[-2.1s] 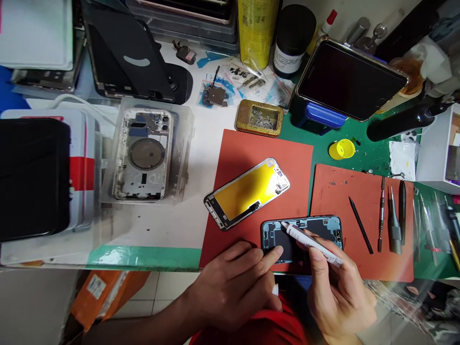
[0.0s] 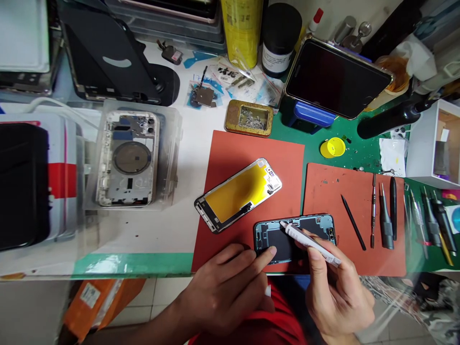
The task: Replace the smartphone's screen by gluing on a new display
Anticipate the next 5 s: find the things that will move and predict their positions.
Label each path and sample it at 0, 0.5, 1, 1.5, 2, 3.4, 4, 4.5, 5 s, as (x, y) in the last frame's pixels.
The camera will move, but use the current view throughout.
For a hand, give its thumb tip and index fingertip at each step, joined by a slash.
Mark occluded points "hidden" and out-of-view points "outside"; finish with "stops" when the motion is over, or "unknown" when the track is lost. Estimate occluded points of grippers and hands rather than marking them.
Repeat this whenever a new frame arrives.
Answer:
white glue tube: (312, 244) (314, 244) (317, 244) (318, 244) (319, 244) (324, 244) (326, 244) (329, 243) (330, 243)
right hand: (312, 249)/(319, 238) (313, 247)/(320, 238) (317, 249)/(322, 239) (320, 248)/(324, 239) (321, 249)/(326, 239) (324, 247)/(333, 239) (325, 247)/(335, 239) (327, 247)/(339, 239) (330, 247)/(340, 239)

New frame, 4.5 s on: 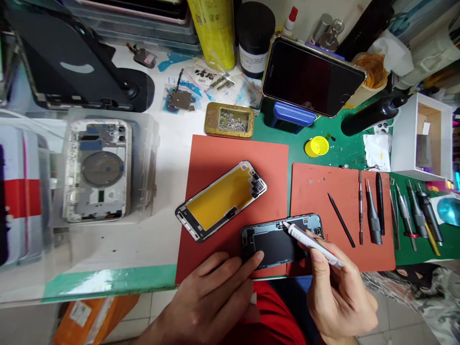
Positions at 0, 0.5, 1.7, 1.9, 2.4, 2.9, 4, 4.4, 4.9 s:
white glue tube: (315, 245) (316, 245) (321, 244) (323, 244) (325, 243) (325, 243) (330, 242) (332, 241) (335, 241)
left hand: (255, 308)/(250, 290) (255, 306)/(248, 291) (255, 297)/(249, 289) (253, 296)/(250, 288) (253, 296)/(249, 290) (253, 295)/(250, 289) (253, 292)/(248, 290) (249, 295)/(245, 289) (246, 290)/(248, 286)
right hand: (314, 249)/(324, 240) (317, 249)/(325, 241) (321, 250)/(331, 242) (321, 249)/(332, 241) (323, 249)/(335, 241) (323, 248)/(333, 240) (330, 247)/(341, 239) (332, 247)/(341, 240) (333, 248)/(345, 239)

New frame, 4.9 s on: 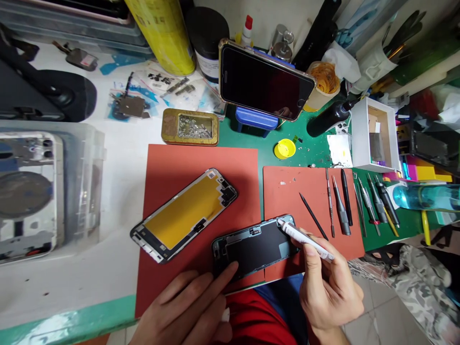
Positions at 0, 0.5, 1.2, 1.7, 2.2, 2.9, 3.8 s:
white glue tube: (307, 241) (310, 240) (313, 239) (313, 239) (315, 239) (317, 239) (320, 239)
right hand: (306, 247)/(314, 237) (308, 247)/(317, 237) (310, 246)/(320, 237) (311, 245)/(319, 235) (315, 243)/(321, 236) (316, 242)/(325, 235) (319, 242)/(328, 235)

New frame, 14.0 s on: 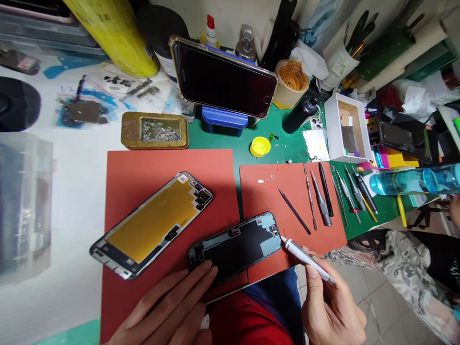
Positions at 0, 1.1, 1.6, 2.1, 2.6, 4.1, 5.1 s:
white glue tube: (308, 262) (310, 268) (308, 271) (305, 275) (319, 274) (313, 267) (298, 325)
phone display with black backing: (235, 249) (235, 249) (235, 249) (235, 249) (235, 249) (235, 249) (253, 251)
small white glue cap: (205, 321) (205, 320) (205, 320) (200, 328) (194, 337) hidden hidden
right hand: (311, 264)/(315, 257) (312, 270)/(316, 262) (312, 274)/(316, 267) (312, 281)/(310, 272) (319, 277)/(320, 265) (329, 261)/(304, 245) (316, 311)/(295, 307)

